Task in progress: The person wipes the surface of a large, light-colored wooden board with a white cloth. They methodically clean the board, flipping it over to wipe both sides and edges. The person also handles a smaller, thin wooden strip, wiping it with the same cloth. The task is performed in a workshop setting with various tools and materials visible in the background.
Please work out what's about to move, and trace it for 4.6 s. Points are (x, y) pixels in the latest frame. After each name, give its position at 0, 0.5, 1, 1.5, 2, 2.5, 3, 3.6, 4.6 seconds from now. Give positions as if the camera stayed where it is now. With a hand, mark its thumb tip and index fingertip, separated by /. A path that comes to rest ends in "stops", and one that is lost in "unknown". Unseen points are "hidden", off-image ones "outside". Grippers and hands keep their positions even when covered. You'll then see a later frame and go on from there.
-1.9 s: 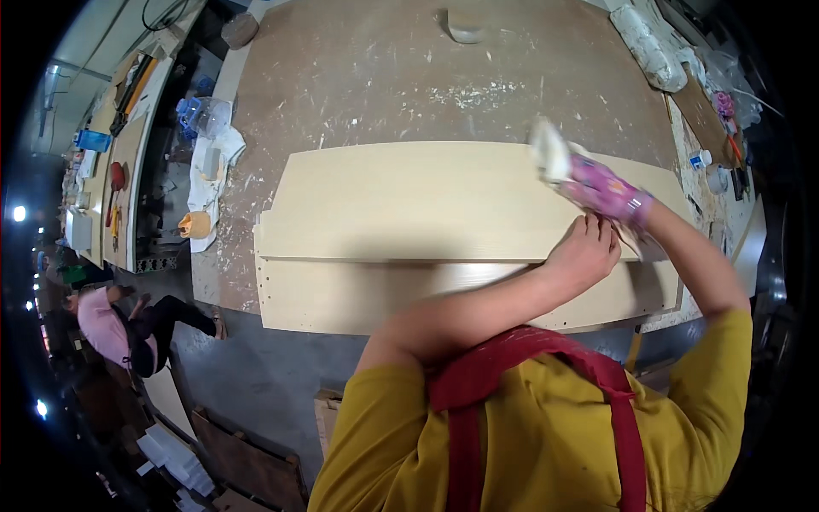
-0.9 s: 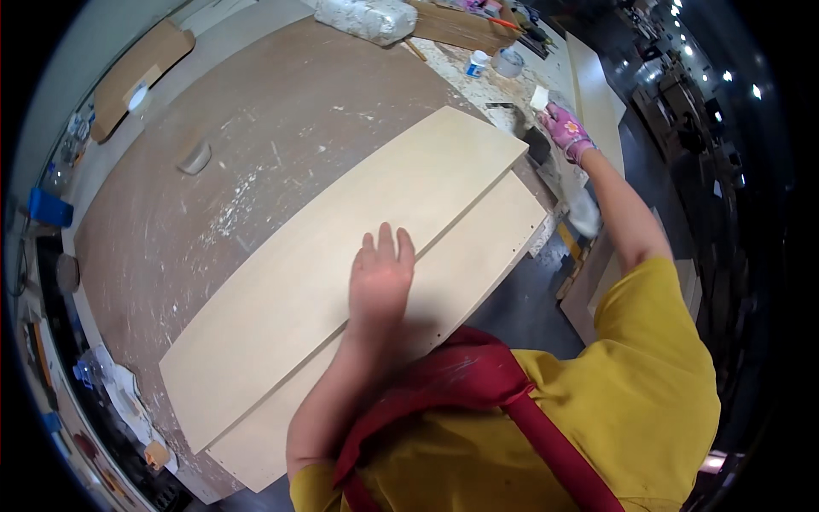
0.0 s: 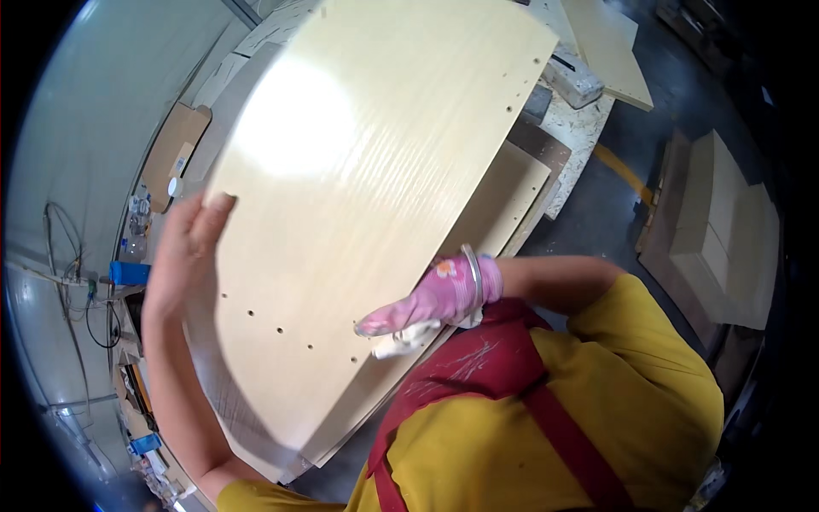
white cloth: (412, 337) (418, 312) (466, 305) (328, 253) (537, 38) (406, 211) (273, 393) (398, 217) (531, 122)
light wooden board with drilled holes: (352, 205) (344, 256) (325, 386) (397, 249) (378, 261) (316, 371) (310, 394) (340, 345) (386, 313)
left hand: (226, 197)/(236, 209) (331, 391)/(290, 339) (303, 425)/(291, 408) (297, 410)/(280, 414) (292, 411)/(279, 398) (249, 439)/(206, 434) (249, 450)/(237, 447) (257, 454)/(240, 452) (271, 474)/(271, 459)
right hand: (381, 330)/(353, 335) (356, 296)/(368, 331) (356, 343)/(370, 374) (367, 286)/(354, 258) (535, 50)/(531, 33) (406, 300)/(345, 278) (253, 447)/(258, 434) (411, 300)/(337, 272) (516, 150)/(514, 133)

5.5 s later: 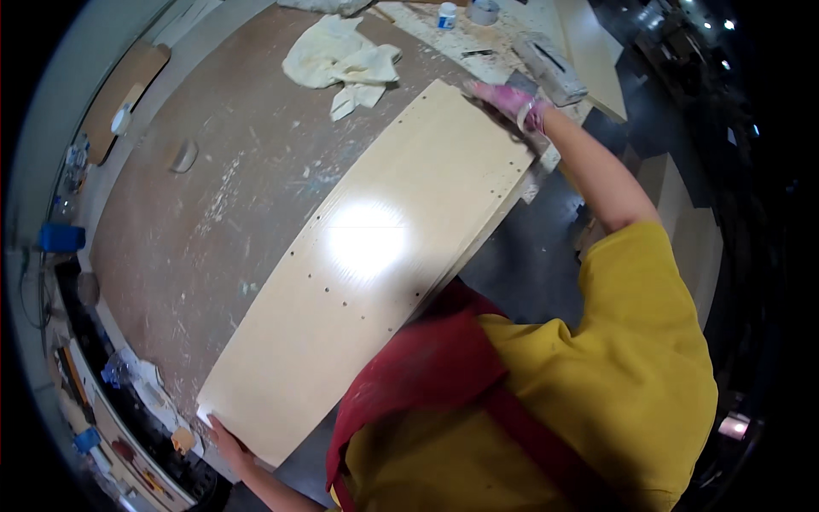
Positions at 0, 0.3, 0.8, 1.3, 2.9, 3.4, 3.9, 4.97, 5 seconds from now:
light wooden board with drilled holes: (362, 262) (355, 270) (379, 276) (409, 278) hidden hidden hidden hidden hidden
stack of light wooden boards: (454, 266) (366, 276) (368, 281) (367, 272) (335, 301) (336, 301) (345, 270) (341, 275) (339, 279)
left hand: (208, 417)/(212, 418) (207, 420)/(208, 415) (195, 403)/(196, 396) (177, 312)/(169, 298) (176, 469)/(185, 446) (179, 468)/(182, 449) (172, 464)/(175, 438) (309, 376)/(250, 346) (310, 376)/(251, 346)
right hand: (465, 87)/(471, 94) (463, 115)/(484, 110) (505, 158)/(513, 166) (528, 146)/(518, 155) (551, 85)/(545, 72) (552, 71)/(537, 63) (432, 238)/(413, 163) (440, 53)/(419, 23) (411, 61)/(390, 30)

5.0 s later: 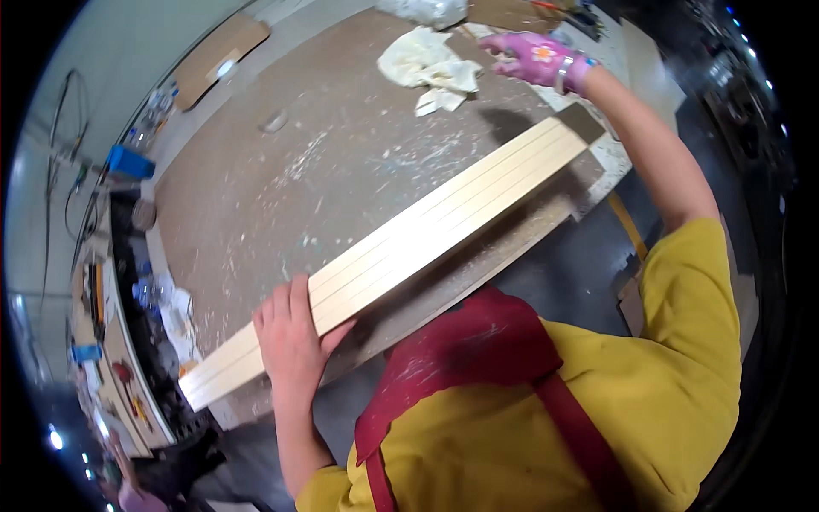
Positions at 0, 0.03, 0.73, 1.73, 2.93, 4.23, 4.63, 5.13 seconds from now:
white cloth: (427, 67) (427, 67) (386, 71) (315, 173) (185, 382) (333, 231) stops
stack of light wooden boards: (397, 250) (392, 253) (283, 326) (281, 334) (281, 334) (326, 302) (334, 300) (339, 297)
left hand: (346, 323)/(302, 277) (346, 323)/(303, 278) (345, 315)/(301, 274) (267, 174)/(281, 163) (195, 369)/(185, 353) (196, 394)/(193, 382) stops
right hand: (509, 73)/(493, 45) (485, 77)/(469, 48) (401, 32)/(401, 32) (372, 122)/(348, 121) (317, 306)/(292, 232) (360, 242)/(357, 242) (360, 247)/(358, 237) (363, 250)/(357, 240)

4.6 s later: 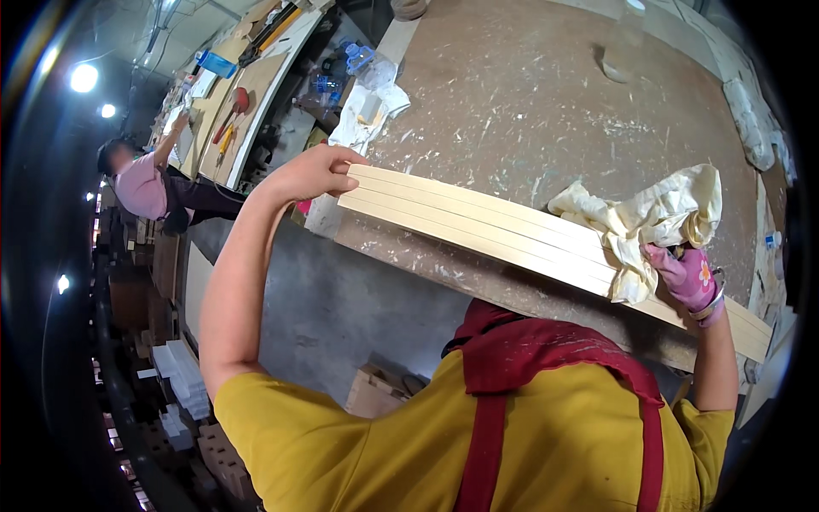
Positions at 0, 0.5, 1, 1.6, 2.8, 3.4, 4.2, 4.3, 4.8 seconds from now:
white cloth: (644, 221) (642, 219) (647, 222) (643, 216) (648, 169) (692, 226) (679, 207) (689, 191) (700, 173)
left hand: (356, 187)/(364, 171) (355, 188)/(366, 171) (352, 179)/(359, 170) (357, 185)/(363, 173) (620, 123)/(614, 126) (695, 225)/(705, 201) (339, 146)/(340, 156) (365, 90)/(367, 103) (612, 49)/(586, 11)
right hand: (649, 255)/(647, 244) (647, 259)/(646, 246) (651, 259)/(653, 247) (649, 253)/(647, 240) (707, 202)/(692, 181) (677, 236)/(688, 201) (715, 210)/(697, 190) (718, 203)/(698, 178) (706, 184)/(699, 160)

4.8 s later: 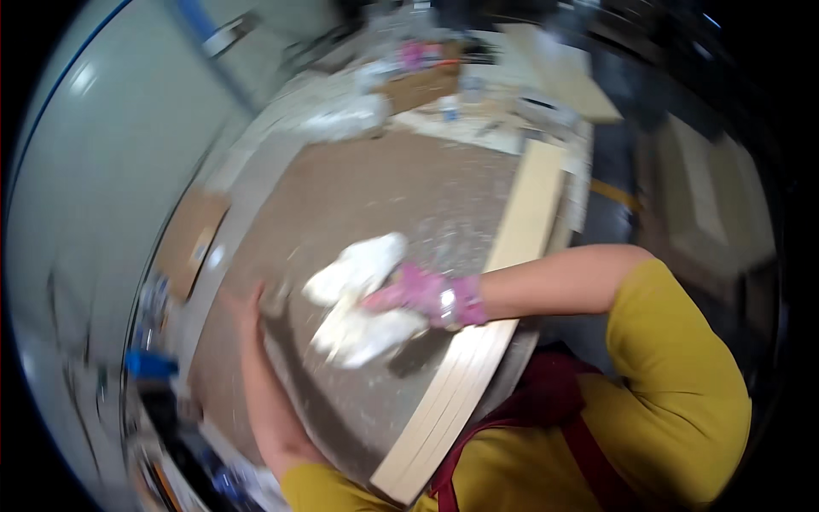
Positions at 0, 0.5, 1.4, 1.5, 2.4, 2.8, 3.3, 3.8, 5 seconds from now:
white cloth: (358, 301) (367, 284) (365, 296) (358, 300) (371, 290) (367, 291) (367, 291) (383, 288) (418, 192)
stack of light wooden boards: (486, 333) (486, 333) (486, 333) (486, 333) (486, 333) (486, 333) (486, 333) (486, 333) (520, 252)
clear plastic bottle with white cap: (253, 282) (254, 283) (279, 351) (268, 356) (266, 363) (280, 377) (276, 357) (280, 366) (285, 302)
left hand: (262, 283)/(227, 283) (276, 297)/(248, 282) (277, 377)/(283, 324) (264, 378)/(271, 324) (258, 364)/(270, 328) (265, 383)/(287, 335) (248, 368)/(273, 319) (272, 377)/(280, 335) (461, 417)/(417, 369)
right hand: (366, 306)/(350, 287) (368, 278)/(362, 274) (353, 280)/(346, 292) (351, 276)/(341, 287) (362, 272)/(348, 284) (359, 267)/(347, 278) (357, 266)/(348, 278) (371, 263)/(358, 276) (433, 166)/(403, 180)

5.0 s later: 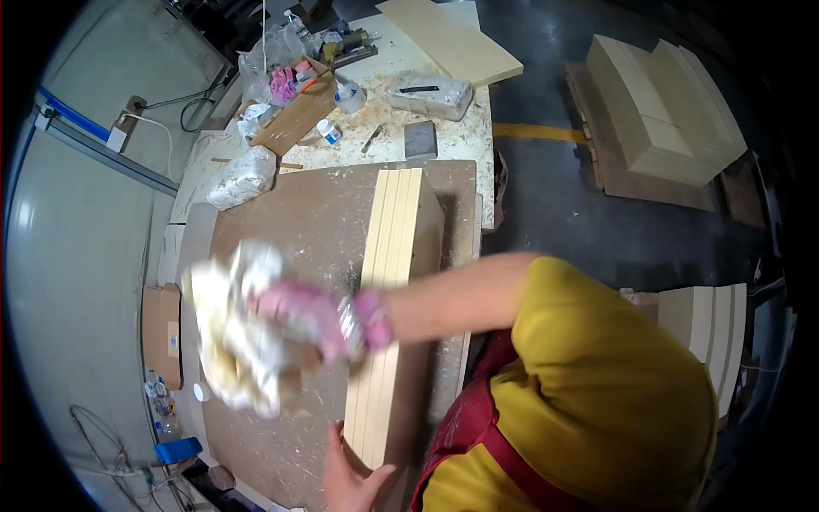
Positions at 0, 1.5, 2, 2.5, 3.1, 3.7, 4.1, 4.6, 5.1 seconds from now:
white cloth: (243, 326) (398, 189) (444, 147) (433, 183) (391, 168) (507, 154) (503, 151) (401, 215) (399, 197)
stack of light wooden boards: (381, 320) (365, 322) (384, 335) (390, 329) (395, 365) (415, 330) (403, 348) (360, 359) (428, 379)
left hand: (385, 467)/(339, 433) (401, 390)/(343, 361) (406, 400)/(341, 374) (405, 397)/(351, 367) (404, 421)/(340, 398) (359, 404)/(326, 368) (329, 403)/(307, 371) (331, 395)/(293, 352) (229, 408)/(214, 396)
right hand: (242, 302)/(232, 315) (413, 196)/(400, 199) (459, 137)/(440, 149) (440, 180)/(429, 186) (446, 206)/(419, 198) (507, 179)/(492, 158) (505, 137)/(490, 139) (402, 189)/(385, 199) (407, 171)/(385, 184)

